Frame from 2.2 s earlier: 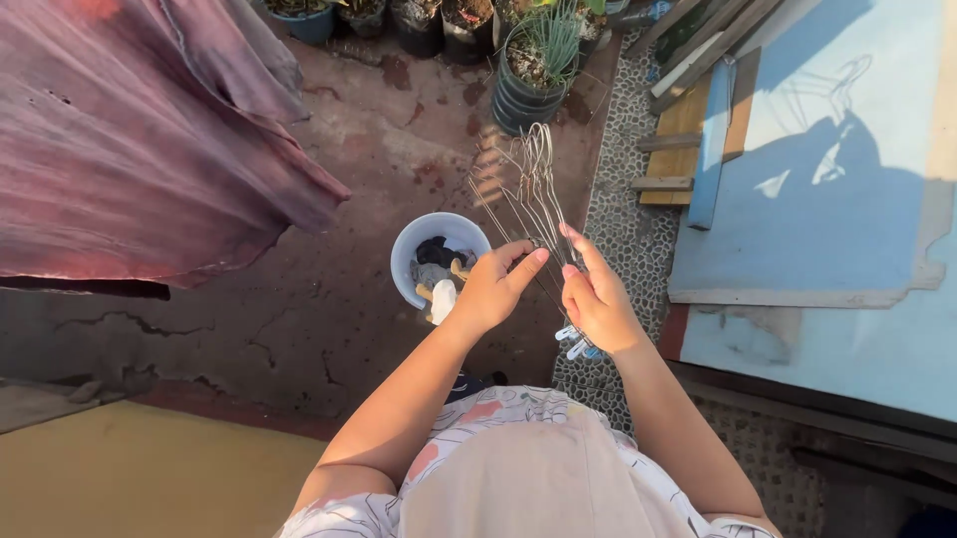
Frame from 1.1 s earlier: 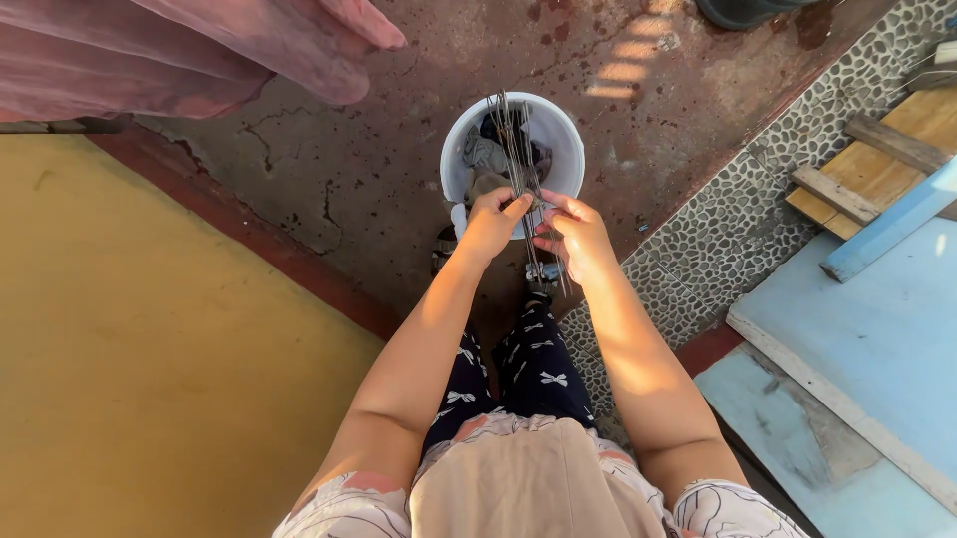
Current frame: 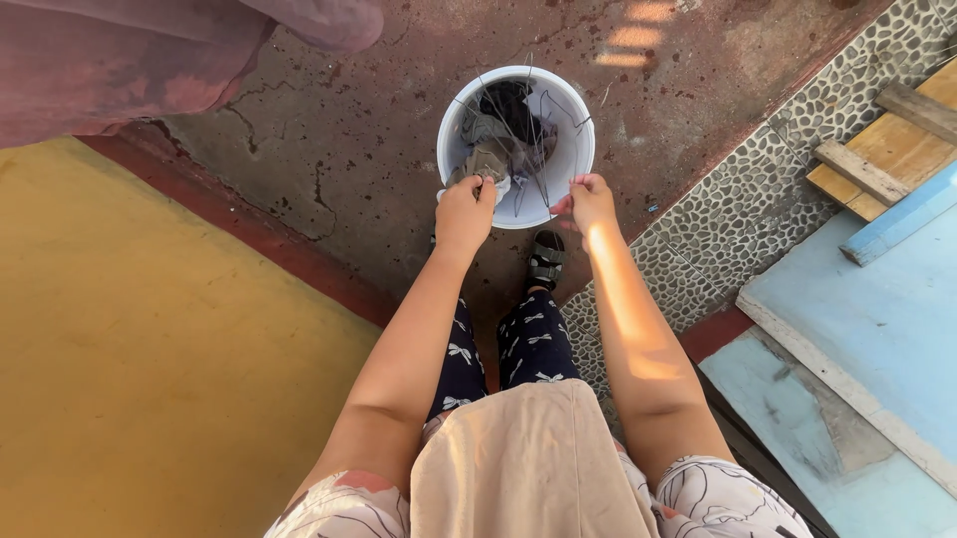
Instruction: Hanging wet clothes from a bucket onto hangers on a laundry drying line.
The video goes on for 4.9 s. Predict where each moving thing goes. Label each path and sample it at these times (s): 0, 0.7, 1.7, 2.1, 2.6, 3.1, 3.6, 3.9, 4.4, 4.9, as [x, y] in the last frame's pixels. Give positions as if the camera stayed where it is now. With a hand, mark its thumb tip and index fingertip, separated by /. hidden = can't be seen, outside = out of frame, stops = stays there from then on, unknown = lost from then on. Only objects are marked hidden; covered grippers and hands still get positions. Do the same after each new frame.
single wire hanger: [571, 149] [623, 262] outside outside [334, 221] [353, 314] [488, 245] [411, 362] [383, 505] hidden
brown drawstring shorts: [481, 167] [476, 196] [496, 202] [494, 157] [534, 111] [548, 157] [551, 141] [550, 170] [600, 144] [594, 166]
left hand: [487, 177]/[482, 183] [414, 278]/[439, 225] [372, 344]/[443, 293] [319, 492]/[389, 464] [142, 262]/[161, 180] [174, 342]/[158, 375] [158, 422]/[139, 489] [226, 415]/[217, 477] [249, 459]/outside unknown
right hand: [571, 183]/[568, 181] [665, 339]/[635, 282] outside [465, 233]/[457, 214] [808, 205]/[856, 128] [768, 334]/outside [937, 179]/outside unknown

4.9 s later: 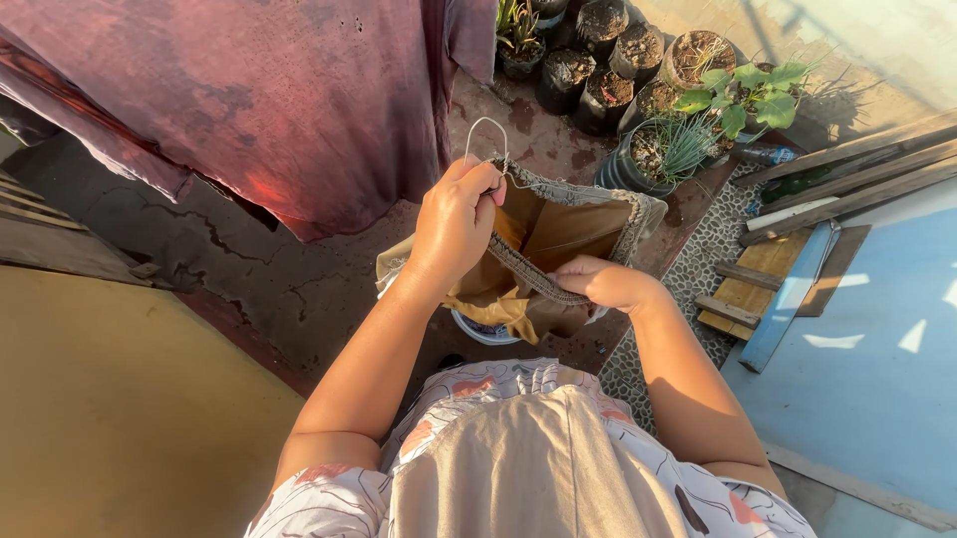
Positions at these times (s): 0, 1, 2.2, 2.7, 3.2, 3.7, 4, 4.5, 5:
single wire hanger: [501, 179] [495, 176] [526, 198] [562, 239] [580, 248] [578, 230] [589, 217] [593, 219] [596, 179]
brown drawstring shorts: [546, 247] [543, 239] [546, 237] [537, 279] [503, 279] [569, 260] [559, 253] [567, 258] [552, 227]
left hand: [485, 196]/[493, 196] [481, 193]/[488, 192] [505, 214]/[510, 216] [540, 254]/[545, 251] [539, 268]/[537, 265] [544, 244]/[556, 245] [519, 220]/[540, 199] [488, 215]/[495, 202] [502, 209]/[473, 168]
right hand: [553, 282]/[549, 298] [570, 284]/[574, 267] [593, 276]/[607, 271] [607, 231]/[594, 216] [557, 273]/[555, 257] [603, 257]/[614, 217] [621, 239]/[619, 235] [638, 244]/[638, 233] [619, 238]/[609, 225]

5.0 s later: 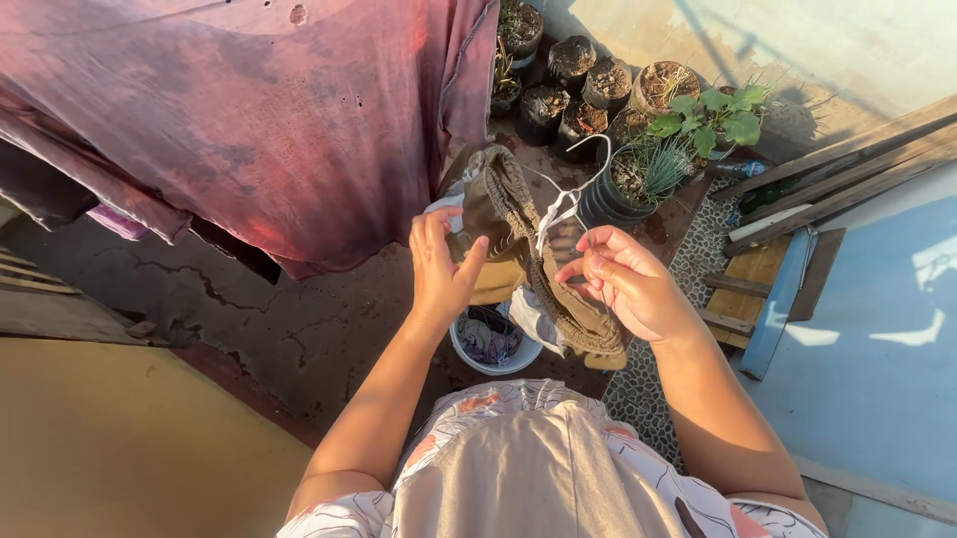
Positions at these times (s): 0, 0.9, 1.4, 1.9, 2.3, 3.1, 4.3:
bunch of wire hangers: [490, 336] [490, 336] [490, 336] [490, 336] [490, 336] [490, 336] [504, 320]
single wire hanger: [565, 206] outside outside outside outside hidden hidden
brown drawstring shorts: [531, 254] [468, 62] outside [475, 25] [475, 25] [475, 25] hidden
left hand: [483, 241]/[452, 206] [387, 258]/[370, 233] [381, 88]/[369, 38] [424, 137]/[379, 110] [522, 256]/[518, 226] [511, 337]/[508, 339] [510, 351]/[515, 341]
right hand: [594, 258]/[583, 247] [398, 87]/[406, 56] outside outside [578, 194]/[578, 167] [561, 325]/[559, 323] [534, 332]/[522, 333]

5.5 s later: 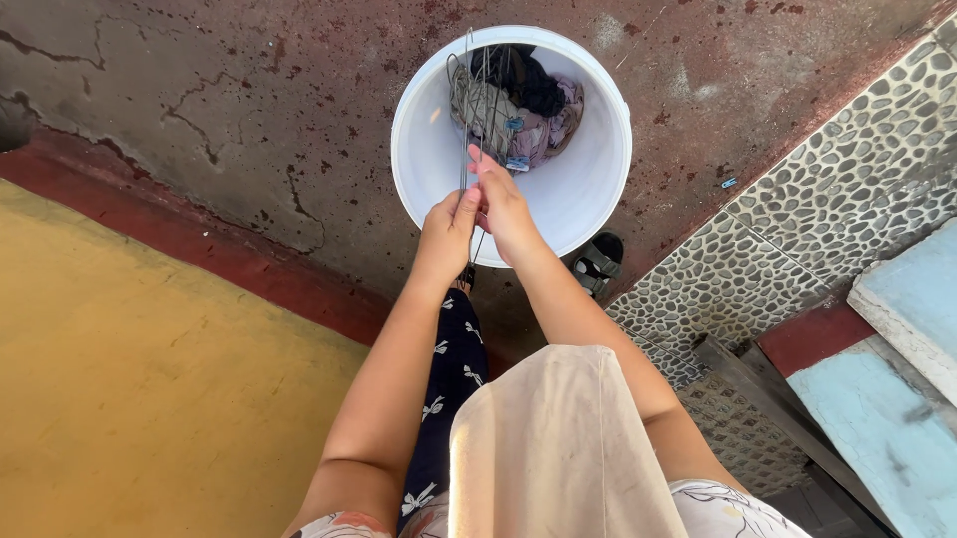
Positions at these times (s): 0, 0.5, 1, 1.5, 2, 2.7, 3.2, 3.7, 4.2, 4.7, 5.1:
bunch of wire hangers: [477, 134] [433, 148] [414, 125] [410, 115] [414, 110] [413, 110] [434, 131] [455, 140] [461, 70] stops
lilac garment with dark trim: [558, 111] [558, 111] [558, 111] [510, 66] [536, 79] [527, 86] [503, 139] [598, 174] [584, 132] [586, 17] hidden
left hand: [481, 196]/[487, 203] [426, 233]/[435, 245] [403, 246]/[412, 262] [410, 238]/[414, 250] [414, 238]/[417, 252] [418, 229]/[425, 244] [454, 218]/[459, 229] [458, 218]/[451, 225] [515, 186]/[504, 171] [522, 232]/[542, 229] [600, 187]/[588, 175]
right hand: [487, 169]/[475, 152] [582, 129]/[574, 117] [537, 138]/[553, 73] [575, 62]/[579, 49] [533, 148]/[530, 110] [542, 140]/[537, 138] [600, 167]/[605, 165] [709, 214]/[708, 204] [637, 258]/[635, 254] [626, 175]/[652, 145] [609, 152]/[624, 138]

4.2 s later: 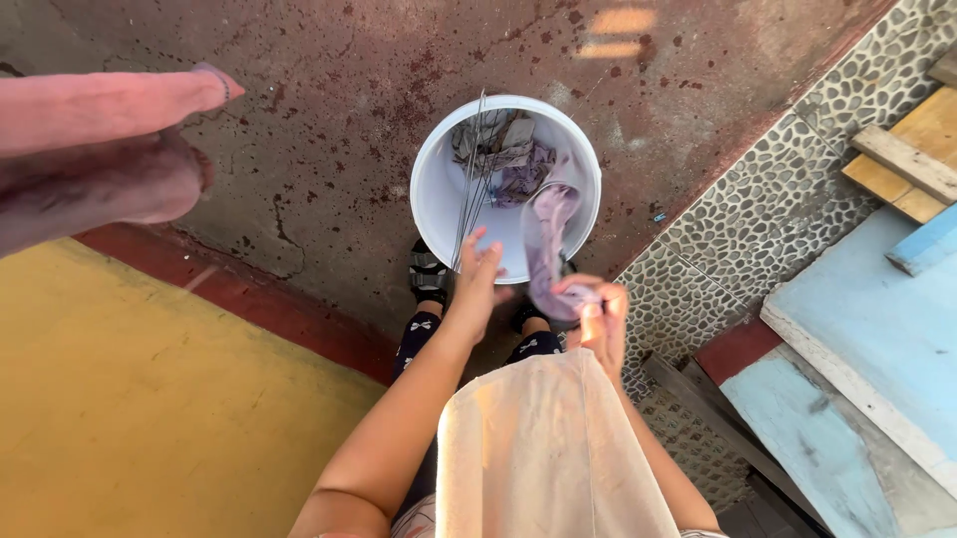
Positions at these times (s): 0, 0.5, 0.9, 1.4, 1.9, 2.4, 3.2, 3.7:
lilac garment with dark trim: [553, 247] [540, 267] [563, 280] [590, 237] [617, 231] [638, 272] [618, 210] [737, 338]
left hand: [498, 240]/[488, 224] [504, 279]/[520, 275] [565, 280]/[556, 254] [584, 288]/[569, 268] [595, 284]/[586, 222] [622, 310]/[622, 289] [604, 261]/[580, 227] [626, 317]/[647, 313]
right hand: [594, 305]/[593, 301] [584, 251]/[604, 221] [572, 233]/[583, 220] [567, 195]/[602, 220] [608, 193]/[614, 196] [558, 258]/[576, 198] [586, 162]/[601, 181] [625, 250]/[671, 226]

